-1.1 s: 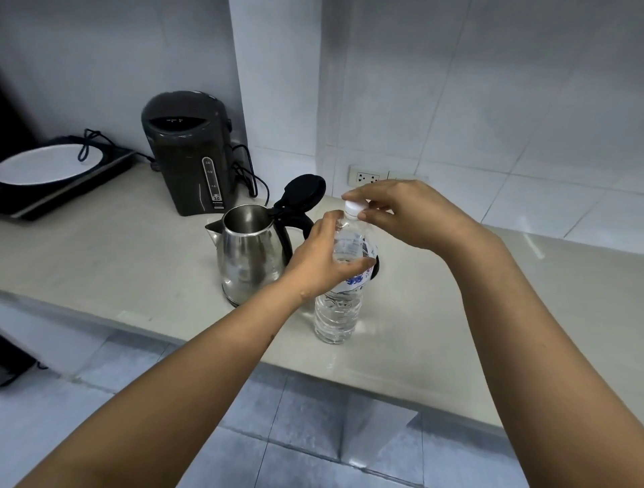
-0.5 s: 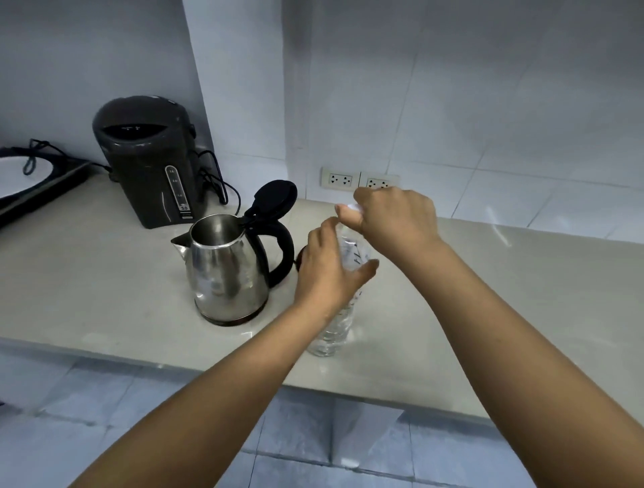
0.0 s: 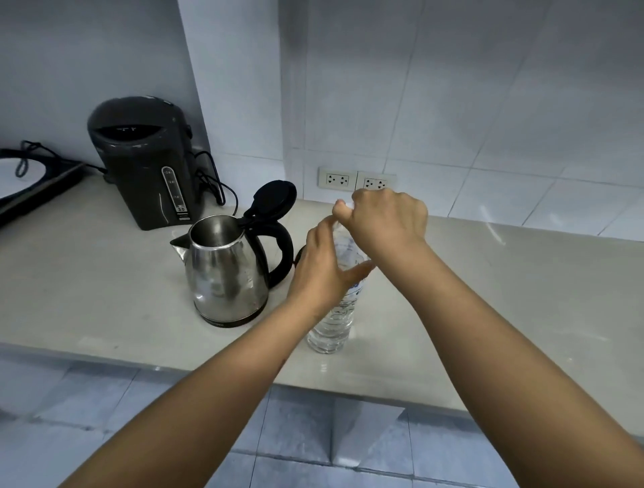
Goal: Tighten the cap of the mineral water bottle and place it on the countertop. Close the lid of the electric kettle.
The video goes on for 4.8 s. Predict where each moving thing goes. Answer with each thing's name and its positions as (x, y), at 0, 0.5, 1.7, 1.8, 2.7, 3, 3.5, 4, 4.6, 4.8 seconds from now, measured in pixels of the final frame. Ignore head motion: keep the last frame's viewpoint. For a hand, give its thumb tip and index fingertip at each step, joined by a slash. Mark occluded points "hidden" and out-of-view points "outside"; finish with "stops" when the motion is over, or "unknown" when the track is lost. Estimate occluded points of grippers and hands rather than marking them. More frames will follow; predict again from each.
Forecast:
clear plastic water bottle with white cap: (340, 286) (336, 284) (430, 206) stops
left hand: (373, 261)/(336, 212) (347, 293)/(304, 235) (440, 205)/(409, 171) (437, 202)/(409, 171) (408, 216)/(391, 191) (363, 256)/(346, 225) (269, 283)/(248, 248) (212, 259)/(172, 234) (210, 263)/(174, 234) (214, 264)/(174, 235)
right hand: (343, 197)/(359, 212) (326, 221)/(355, 220) (440, 147)/(448, 154) (438, 148)/(448, 155) (435, 194)/(460, 171) (390, 231)/(407, 206) (303, 264)/(319, 236) (274, 230)/(293, 206) (214, 232)/(202, 206) (212, 236)/(200, 212)

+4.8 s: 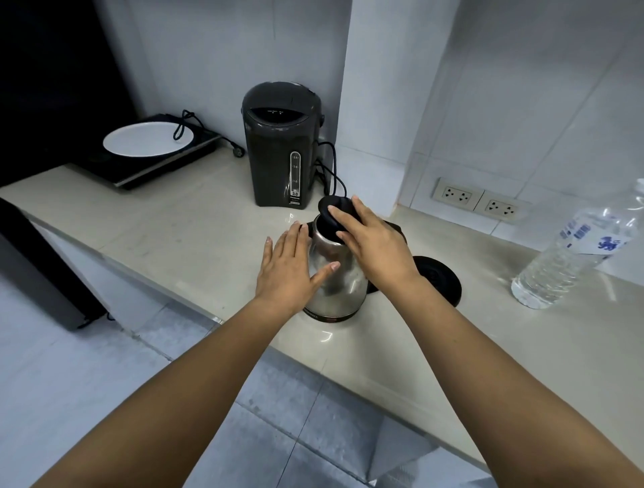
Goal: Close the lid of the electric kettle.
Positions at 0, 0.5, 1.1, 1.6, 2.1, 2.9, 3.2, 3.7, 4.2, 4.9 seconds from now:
stainless steel electric kettle with black lid: (336, 269) (337, 269) (345, 266) (349, 267) (424, 249) (459, 246) (461, 250) (464, 253) stops
left hand: (334, 260)/(301, 222) (336, 261)/(300, 220) (364, 244)/(336, 206) (370, 246)/(341, 206) (453, 230)/(429, 183) (490, 224)/(469, 184) (489, 233)/(467, 192) (491, 247)/(473, 198) (501, 245)/(486, 198) (500, 249)/(486, 198)
right hand: (340, 232)/(334, 205) (334, 238)/(327, 210) (389, 251)/(398, 218) (397, 251)/(404, 241) (485, 242)/(494, 228) (515, 240)/(525, 232) (513, 246)/(523, 235) (518, 257)/(526, 236) (520, 255)/(543, 224) (517, 266)/(540, 231)

